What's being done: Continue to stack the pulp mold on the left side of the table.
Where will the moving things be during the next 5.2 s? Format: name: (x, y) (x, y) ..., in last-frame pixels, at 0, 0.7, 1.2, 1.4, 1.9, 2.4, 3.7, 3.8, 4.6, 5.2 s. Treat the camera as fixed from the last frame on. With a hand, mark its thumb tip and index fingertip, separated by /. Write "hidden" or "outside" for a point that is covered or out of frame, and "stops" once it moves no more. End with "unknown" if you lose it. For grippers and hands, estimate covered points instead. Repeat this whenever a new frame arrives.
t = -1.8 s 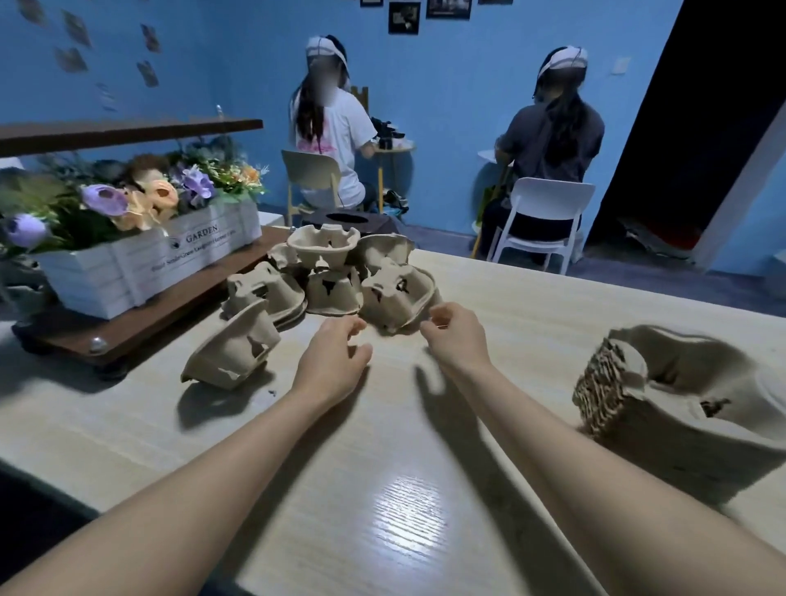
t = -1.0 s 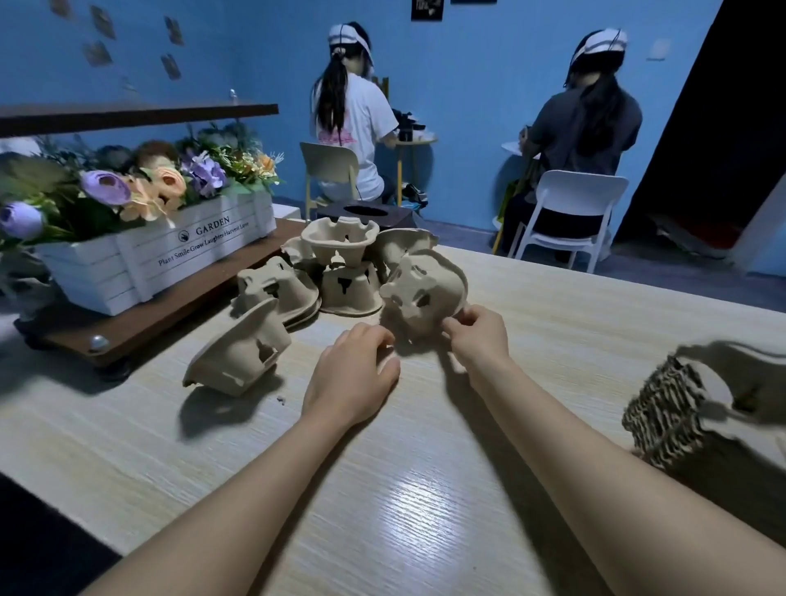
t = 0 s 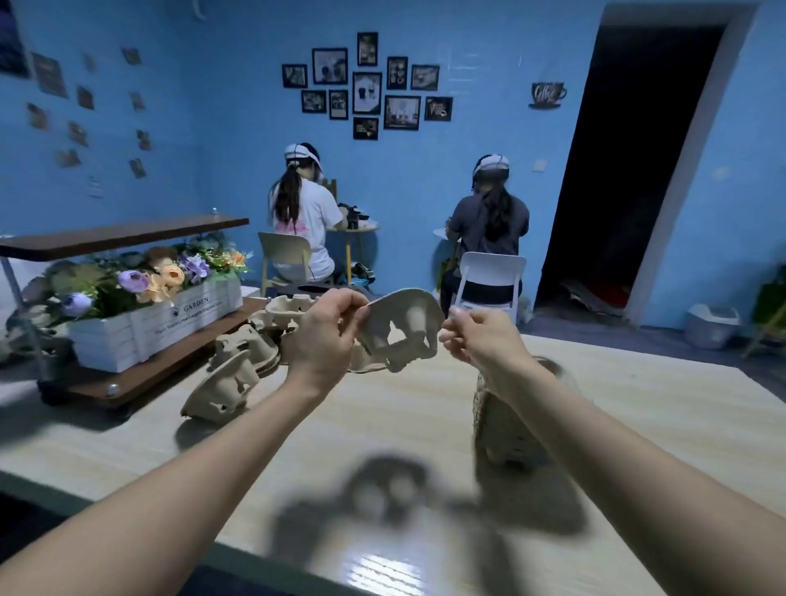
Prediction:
brown pulp cup holder: (400, 329) (537, 351) (542, 375) (538, 375) (518, 378) stops
brown pulp cup holder: (365, 360) (365, 360) (365, 360) (365, 360) (365, 360) (365, 360) (374, 355) (372, 358) (362, 357) (454, 330)
left hand: (366, 304)/(368, 308) (485, 335)/(475, 337) (496, 364)/(494, 371) (491, 368)/(489, 375) (444, 363)/(441, 360) (354, 392)/(354, 385) (374, 354)/(361, 354) (370, 355)/(357, 355) (346, 342)/(343, 355) (409, 326)/(412, 313)
right hand: (450, 308)/(442, 329) (577, 355)/(589, 361) (585, 383)/(585, 389) (582, 381)/(576, 385) (518, 342)/(516, 335) (395, 369)/(394, 358) (386, 392)/(392, 383) (387, 392)/(394, 382) (394, 365)/(390, 363) (482, 312)/(482, 325)

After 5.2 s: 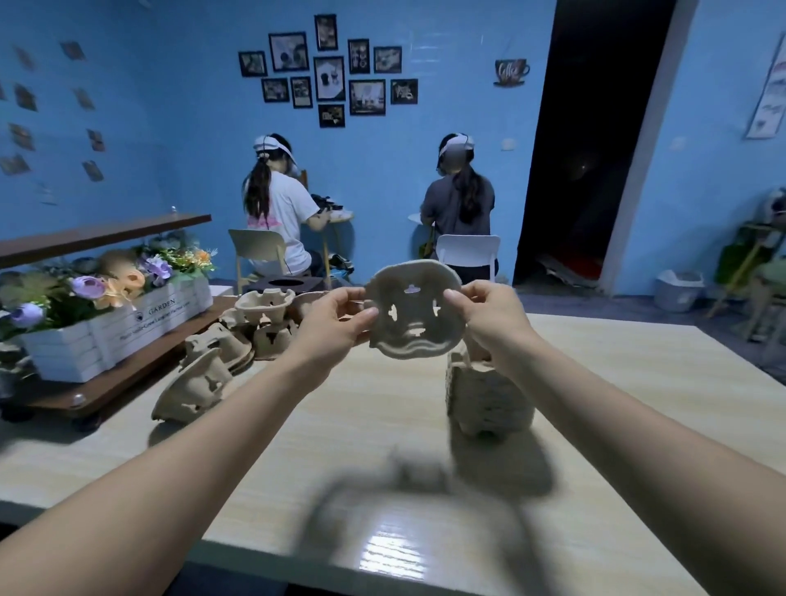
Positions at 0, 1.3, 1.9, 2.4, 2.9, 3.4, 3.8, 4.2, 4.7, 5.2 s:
brown pulp cup holder: (415, 310) (496, 343) (490, 349) stops
brown pulp cup holder: (193, 388) (193, 388) (193, 388) (193, 388) (193, 388) (211, 377) (285, 382) (310, 364) (377, 337) (436, 306)
left hand: (373, 310)/(375, 297) (462, 329)/(450, 320) (417, 348)/(411, 331) (295, 409)/(294, 388) (255, 421)/(256, 401) (216, 387)/(198, 371) (266, 410)/(274, 396) (302, 399)/(303, 387) (378, 337)/(364, 317) (397, 280)/(402, 283)
right hand: (443, 290)/(443, 303) (540, 342)/(537, 358) (476, 329)/(474, 309) (330, 399)/(332, 379) (306, 412)/(314, 411) (306, 410)/(312, 409) (314, 418)/(315, 409) (339, 373)/(335, 369) (413, 328)/(403, 328) (475, 295)/(485, 289)

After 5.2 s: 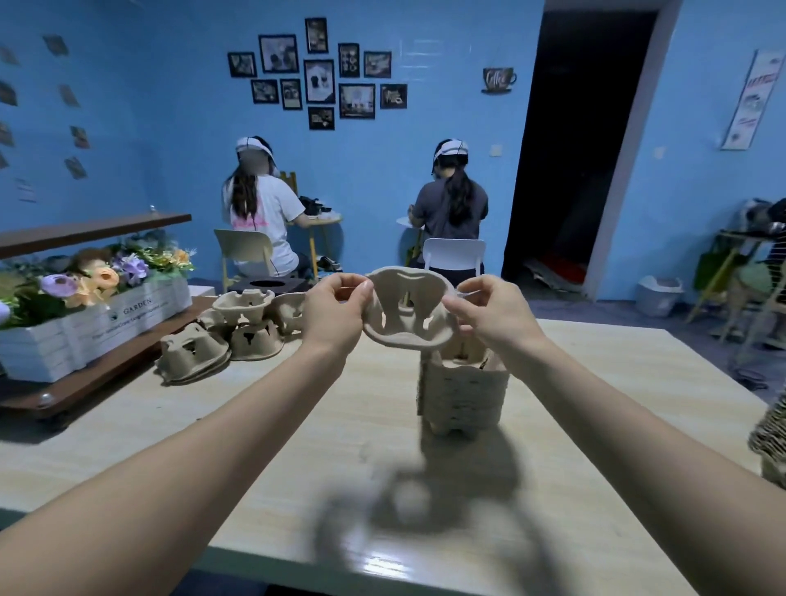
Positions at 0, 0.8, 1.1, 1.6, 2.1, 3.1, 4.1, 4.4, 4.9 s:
brown pulp cup holder: (409, 307) (467, 338) (464, 342) (484, 349) stops
brown pulp cup holder: (290, 312) (290, 312) (290, 312) (290, 312) (290, 312) (291, 309) (296, 344) (309, 339) (364, 297)
left hand: (367, 281)/(371, 285) (437, 331)/(429, 324) (432, 334)/(427, 330) (368, 336)/(362, 324) (267, 359)/(262, 343) (274, 358)/(272, 347) (258, 315)/(268, 329) (282, 328)/(278, 328) (333, 294)/(336, 298)
right hand: (443, 297)/(453, 291) (505, 334)/(509, 332) (506, 337)/(513, 345) (410, 316)/(420, 298) (303, 338)/(314, 324) (293, 304)/(302, 285) (314, 339)/(306, 332) (335, 337)/(323, 331) (392, 294)/(388, 316)

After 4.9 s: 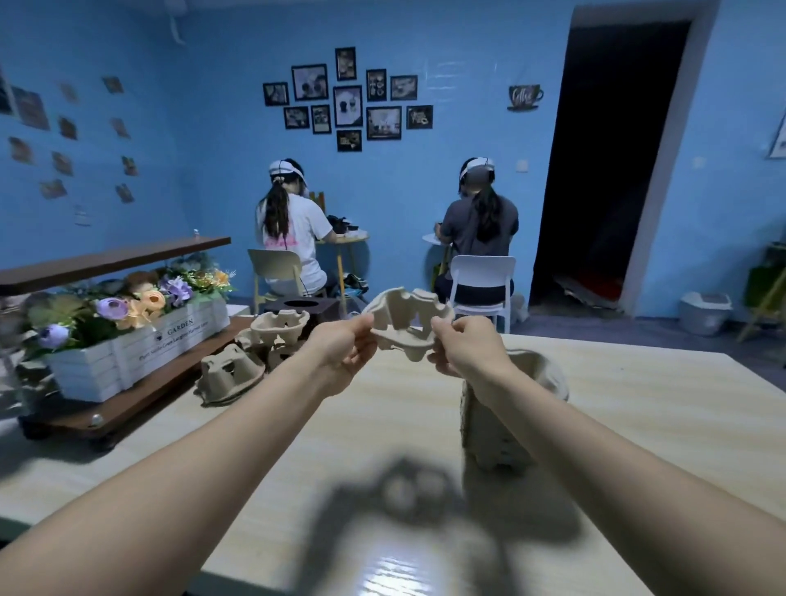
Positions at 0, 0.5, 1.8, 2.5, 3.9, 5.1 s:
brown pulp cup holder: (407, 322) (478, 329) (517, 365) (524, 375) stops
brown pulp cup holder: (292, 361) (292, 361) (292, 361) (292, 361) (291, 366) (350, 394)
left hand: (375, 319)/(378, 323) (447, 295)/(444, 307) (472, 356)/(470, 369) (385, 366)/(375, 360) (285, 399)/(282, 393) (314, 402)/(314, 392)
right hand: (435, 319)/(431, 342) (511, 326)/(502, 328) (545, 355)/(567, 381) (415, 344)/(420, 324) (309, 374)/(304, 374) (386, 392)/(374, 393)

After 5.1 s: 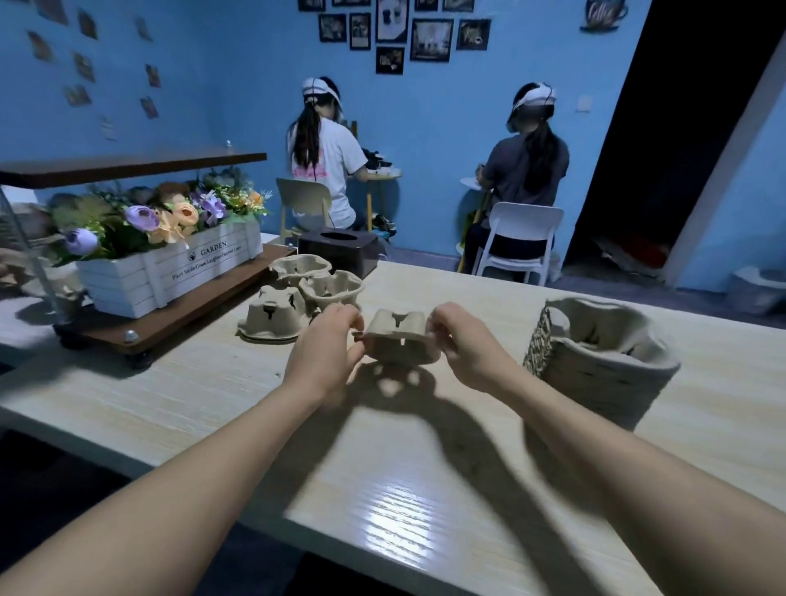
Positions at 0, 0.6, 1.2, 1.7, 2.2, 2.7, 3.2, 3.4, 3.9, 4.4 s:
brown pulp cup holder: (399, 337) (449, 286) (594, 276) (614, 317) (607, 319) (611, 331) stops
brown pulp cup holder: (330, 291) (330, 291) (330, 291) (330, 291) (330, 291) (330, 291) (330, 291) (330, 291) (343, 283) (346, 285)
left hand: (360, 341)/(361, 330) (406, 263)/(404, 267) (549, 254)/(535, 265) (577, 293)/(560, 303) (573, 298)/(552, 296) (453, 302)/(442, 287) (367, 337)/(359, 316) (360, 345)/(352, 323) (348, 315)/(343, 291) (345, 306)/(345, 299)
right hand: (443, 338)/(431, 338) (492, 283)/(496, 277) (640, 285)/(650, 277) (688, 329)/(686, 325) (676, 323)/(674, 324) (508, 287)/(509, 261) (407, 333)/(413, 311) (406, 349)/(413, 329) (397, 350)/(404, 342) (396, 351)/(404, 343)

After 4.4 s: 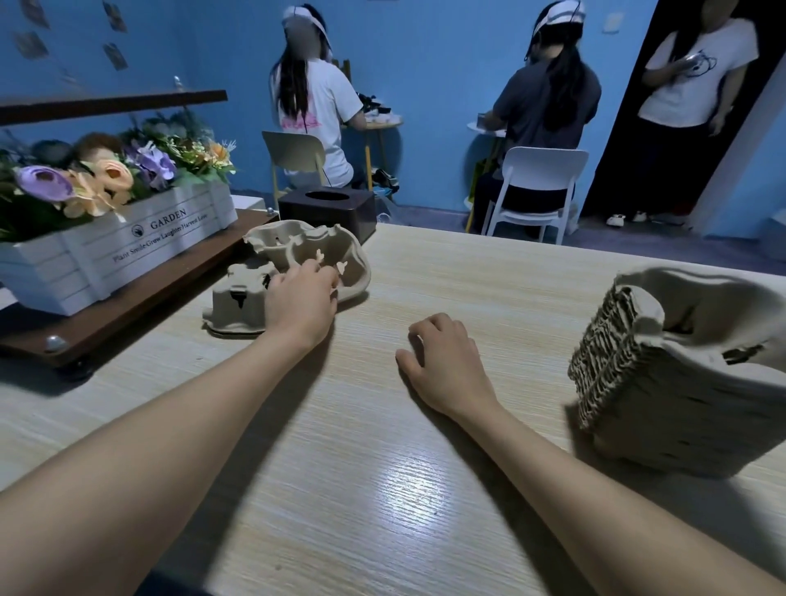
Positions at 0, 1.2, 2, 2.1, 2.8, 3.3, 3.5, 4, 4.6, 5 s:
brown pulp cup holder: (329, 262) (367, 291) (586, 239) (628, 235) (692, 273) (673, 294) (662, 296) (702, 306) stops
left hand: (334, 287)/(334, 276) (361, 344)/(368, 333) (548, 203)/(526, 212) (591, 199)/(579, 227) (685, 253)/(653, 241) (657, 281)/(630, 267) (656, 283)/(616, 266) (452, 296)/(437, 264) (296, 336)/(284, 301) (272, 313)/(228, 274)
right hand: (399, 344)/(409, 331) (406, 302)/(408, 326) (739, 180)/(736, 194) outside/(780, 197) outside outside outside (540, 250)/(537, 217) (384, 354)/(395, 329) (382, 354)/(390, 346)

